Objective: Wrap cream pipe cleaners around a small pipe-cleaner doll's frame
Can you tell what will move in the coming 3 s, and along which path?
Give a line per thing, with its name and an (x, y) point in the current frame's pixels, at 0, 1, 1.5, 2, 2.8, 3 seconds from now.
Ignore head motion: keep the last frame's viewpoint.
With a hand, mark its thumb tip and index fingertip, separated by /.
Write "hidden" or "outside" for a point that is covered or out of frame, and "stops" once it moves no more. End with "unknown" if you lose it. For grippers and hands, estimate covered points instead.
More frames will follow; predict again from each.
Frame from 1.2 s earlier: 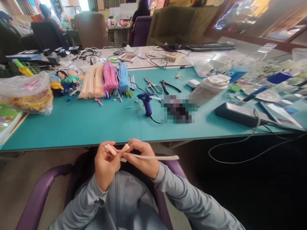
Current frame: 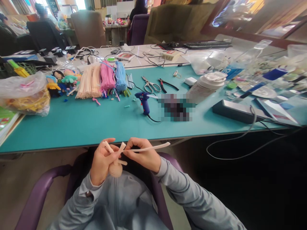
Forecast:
cream pipe-cleaner doll with a long loose strand: (117, 162) (123, 165) (118, 168) (117, 160) (119, 166) (119, 165)
left hand: (120, 149)/(113, 139) (128, 163)/(123, 161) (123, 157)/(114, 153) (119, 152)/(112, 152) (122, 154)/(118, 149) (123, 154)/(121, 150)
right hand: (123, 150)/(128, 153) (124, 159)/(132, 158) (125, 154)/(129, 157) (123, 155)/(128, 161) (122, 151)/(128, 157) (122, 151)/(127, 157)

